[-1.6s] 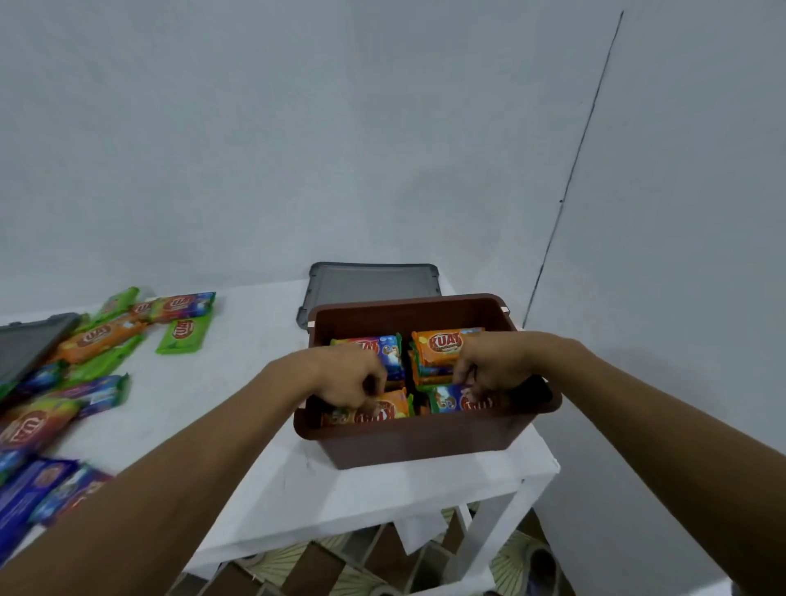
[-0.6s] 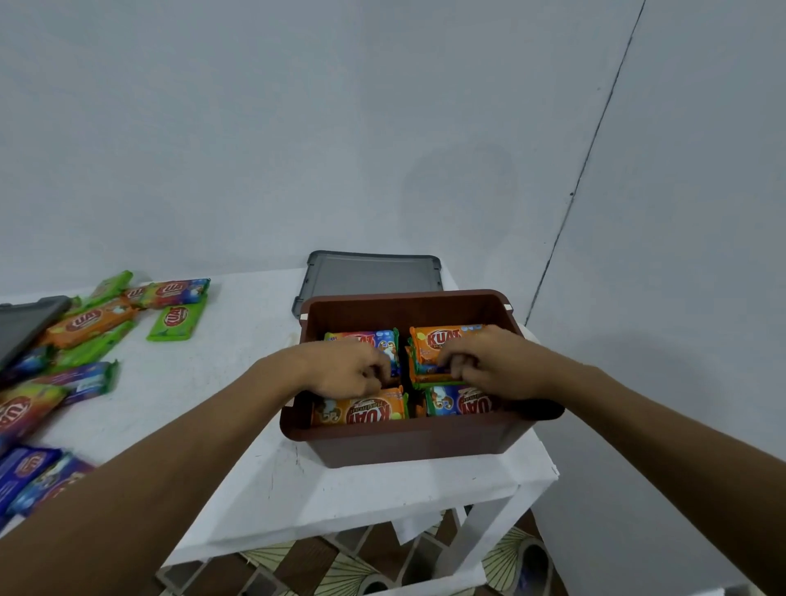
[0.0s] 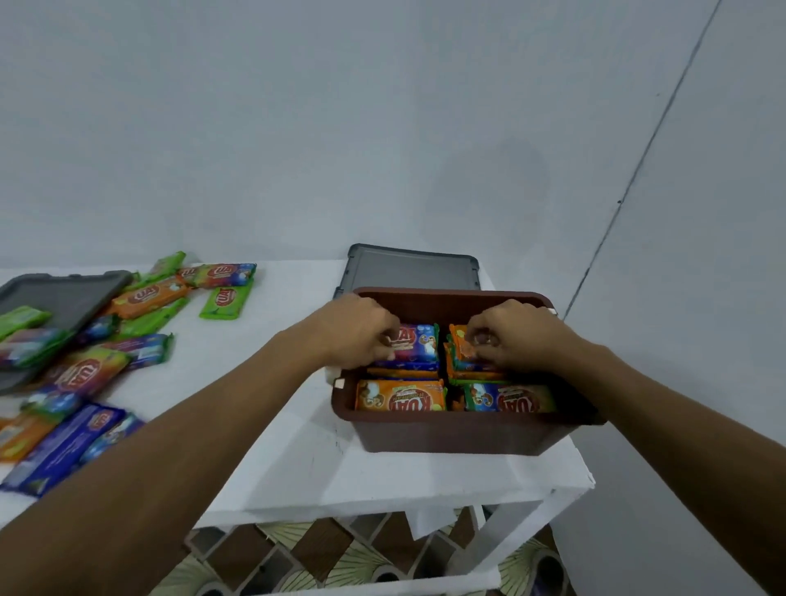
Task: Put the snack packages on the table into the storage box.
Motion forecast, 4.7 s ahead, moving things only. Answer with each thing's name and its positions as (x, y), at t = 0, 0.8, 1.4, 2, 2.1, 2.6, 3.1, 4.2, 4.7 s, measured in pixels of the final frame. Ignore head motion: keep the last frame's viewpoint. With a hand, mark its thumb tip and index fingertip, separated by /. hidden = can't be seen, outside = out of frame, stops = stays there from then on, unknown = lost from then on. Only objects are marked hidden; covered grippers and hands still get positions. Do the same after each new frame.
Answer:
blue snack package: (64, 447) (17, 447) (91, 398) (320, 287) (373, 292) (423, 332) (412, 331) (392, 333) (392, 333)
rainbow snack package: (111, 439) (116, 450) (199, 386) (443, 285) (480, 285) (484, 338) stops
rainbow snack package: (80, 376) (80, 376) (80, 376) (80, 376) (80, 376) (80, 376) (80, 376) (80, 376) (112, 357)
rainbow snack package: (141, 350) (141, 350) (141, 350) (141, 350) (141, 350) (141, 350) (141, 350) (141, 350) (159, 347)
left hand: (397, 351)/(397, 329) (67, 476)/(78, 417) (144, 368)/(149, 367) (353, 313)/(349, 263) (391, 321)/(392, 276) (422, 354)/(428, 309) (409, 355)/(414, 313) (175, 376)/(176, 343) (149, 382)/(169, 357)
right hand: (469, 347)/(464, 336) (112, 480)/(128, 425) (225, 373)/(215, 372) (437, 275)/(442, 268) (473, 260)/(475, 272) (487, 344)/(481, 328) (479, 349)/(476, 320) (246, 347)/(249, 337) (240, 386)/(244, 366)

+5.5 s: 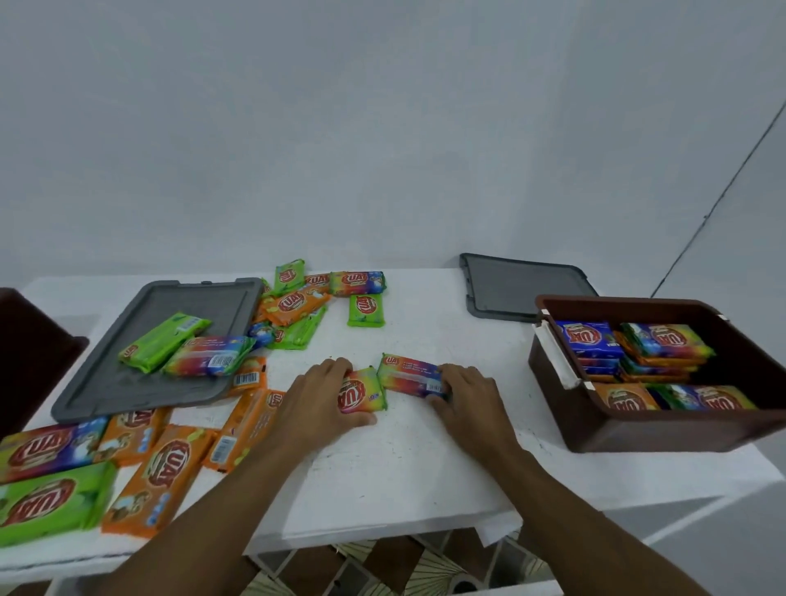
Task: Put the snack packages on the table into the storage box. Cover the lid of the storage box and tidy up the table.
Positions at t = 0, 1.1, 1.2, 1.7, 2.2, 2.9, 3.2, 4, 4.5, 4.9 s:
rainbow snack package: (356, 392) (522, 305) (580, 310) (617, 392) (611, 396) (627, 394) (573, 430) stops
rainbow snack package: (413, 376) (646, 305) (701, 326) (693, 394) (710, 395) (671, 424) stops
left hand: (380, 418)/(352, 370) (539, 273)/(535, 280) (608, 281)/(595, 283) (645, 374)/(619, 382) (649, 373)/(638, 373) (651, 385)/(612, 384) (629, 394)/(600, 388) (565, 390)/(554, 330) (578, 331)/(556, 324) (524, 272)/(509, 272)
right hand: (426, 395)/(435, 378) (646, 296)/(640, 287) (697, 319)/(689, 312) (711, 391)/(676, 385) (713, 387)/(672, 374) (717, 351)/(702, 347) (691, 364)/(677, 360) (634, 383)/(622, 337) (636, 330)/(636, 336) (607, 276)/(607, 280)

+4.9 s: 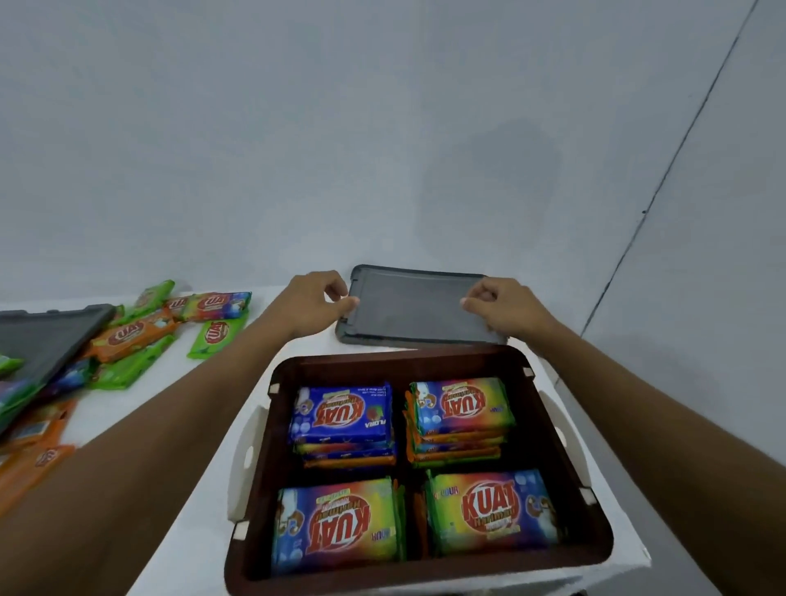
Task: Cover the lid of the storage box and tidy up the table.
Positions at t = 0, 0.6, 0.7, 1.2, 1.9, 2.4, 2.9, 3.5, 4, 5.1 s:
brown storage box: (411, 473) (411, 473) (411, 473) (411, 473) (411, 473) (418, 510) (414, 473) (409, 456) (401, 452) (401, 452)
gray box lid: (418, 306) (423, 304) (418, 299) (415, 261) (404, 431) (416, 444) (411, 401) (409, 381) (407, 382) (396, 382)
left hand: (356, 297)/(346, 297) (368, 296)/(355, 298) (361, 283)/(348, 291) (246, 240)/(293, 280) (304, 427)/(290, 360) (312, 472)/(271, 390) (314, 405)/(272, 365) (291, 372)/(284, 370) (298, 364)/(293, 352) (307, 377)/(269, 351)
right hand: (461, 299)/(467, 302) (469, 294)/(488, 295) (473, 285)/(492, 288) (565, 244)/(523, 268) (520, 387)/(517, 343) (531, 410)/(527, 376) (519, 381)/(522, 361) (538, 374)/(534, 372) (519, 355)/(518, 346) (488, 376)/(506, 354)

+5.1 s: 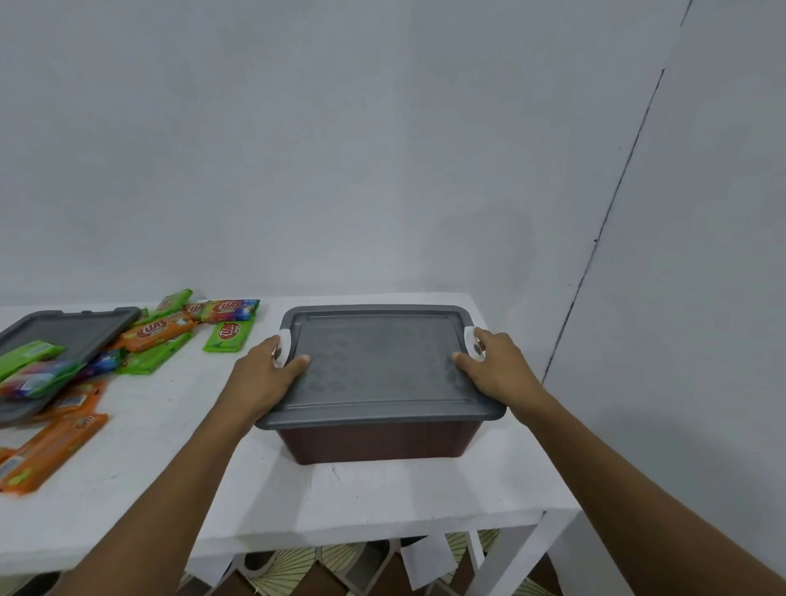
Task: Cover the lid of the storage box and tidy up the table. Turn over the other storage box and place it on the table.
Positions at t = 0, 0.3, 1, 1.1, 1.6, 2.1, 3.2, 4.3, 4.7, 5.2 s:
rainbow snack package: hidden hidden outside outside outside outside (44, 429) stops
green snack package: hidden hidden outside outside outside outside (58, 479) stops
orange snack package: outside outside outside outside outside (52, 478) (95, 465) stops
orange snack package: (52, 451) (52, 451) (52, 451) (52, 451) outside (117, 431) (231, 427) stops
orange snack package: outside outside outside outside outside (51, 433) (125, 403) stops
orange snack package: (71, 399) (71, 399) (71, 399) (71, 399) (71, 399) (71, 399) (175, 378) (189, 375) stops
left hand: (308, 350)/(278, 333) (324, 361)/(309, 327) (69, 431)/(78, 410) (37, 463)/(58, 430) outside (31, 460)/(18, 418) outside outside outside outside
right hand: (452, 352)/(468, 339) (411, 353)/(415, 327) (164, 364)/(177, 341) (128, 391)/(143, 369) outside/(14, 432) (44, 472)/(99, 433) (22, 435)/(53, 386) outside outside outside

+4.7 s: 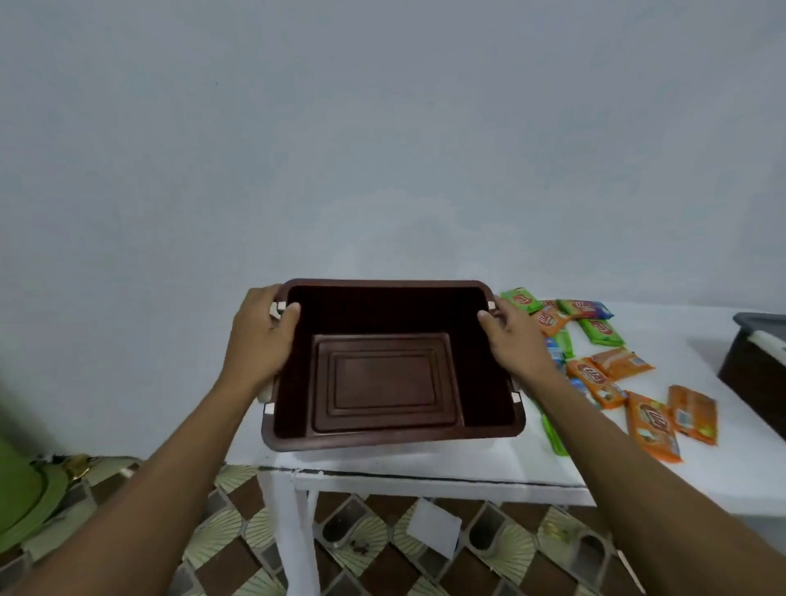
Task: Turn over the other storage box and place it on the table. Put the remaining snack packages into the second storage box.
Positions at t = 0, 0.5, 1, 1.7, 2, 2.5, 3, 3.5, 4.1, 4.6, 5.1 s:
brown storage box: (391, 366) (391, 392) (407, 386) stops
rainbow snack package: (580, 391) (580, 391) (580, 391) (580, 391) (580, 391) (580, 391) (576, 394) (578, 396) (591, 343) (399, 355) (375, 387)
green snack package: (555, 433) (555, 433) (555, 433) (555, 433) (555, 433) (578, 434) (568, 434) (646, 392) (639, 375) (473, 326) (426, 390)
left hand: (294, 302)/(295, 285) (336, 315)/(321, 312) (352, 308)/(336, 316) (534, 353)/(524, 337) (613, 426)/(596, 406) (612, 463)/(593, 416) (563, 401)/(567, 388) (588, 418)/(568, 377) (596, 369)/(580, 325) (395, 384)/(401, 335) (368, 387)/(389, 359)
right hand: (481, 311)/(474, 305) (491, 327)/(495, 325) (494, 338)/(488, 331) (616, 415)/(601, 394) (649, 440)/(635, 409) (652, 434)/(645, 399) (613, 449)/(592, 406) (672, 388)/(669, 367) (644, 380)/(648, 357) (462, 340)/(469, 298) (443, 378)/(429, 367)

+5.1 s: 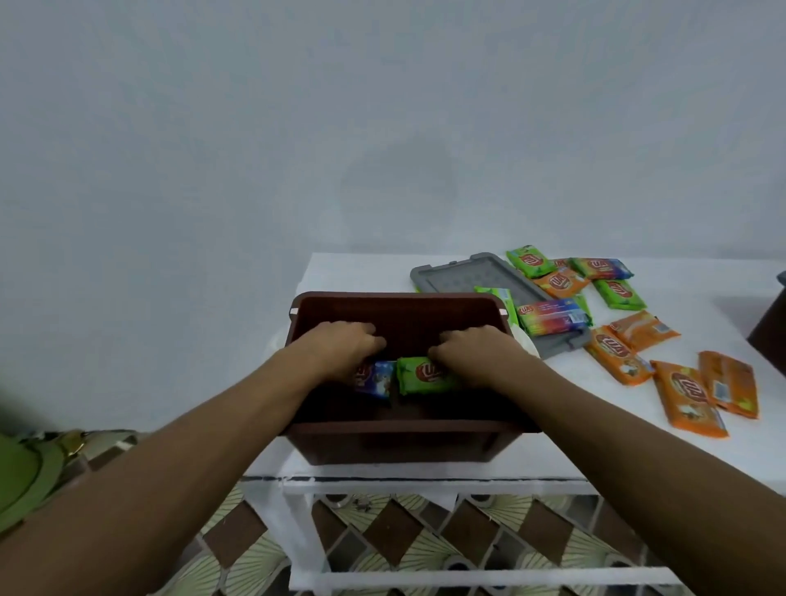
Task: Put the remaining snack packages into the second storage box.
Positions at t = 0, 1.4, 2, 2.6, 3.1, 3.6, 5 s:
rainbow snack package: (368, 377) (392, 369) (392, 369) (392, 369) (392, 369) hidden (362, 374)
green snack package: (496, 302) (505, 308) (483, 330) (534, 303) (472, 291) (361, 392) (354, 417)
rainbow snack package: (553, 316) (549, 319) (596, 327) (644, 338) (616, 301) (460, 365) (446, 415)
left hand: (361, 377)/(384, 342) (523, 306)/(516, 297) (546, 317)/(521, 293) (559, 301)/(560, 290) (499, 277)/(507, 270) (373, 386)/(389, 380) (379, 364)/(381, 352)
right hand: (447, 363)/(430, 350) (580, 333)/(556, 309) (612, 346)/(602, 306) (651, 358)/(652, 332) (607, 275)/(585, 286) (450, 352)/(427, 332) (459, 368)/(468, 360)

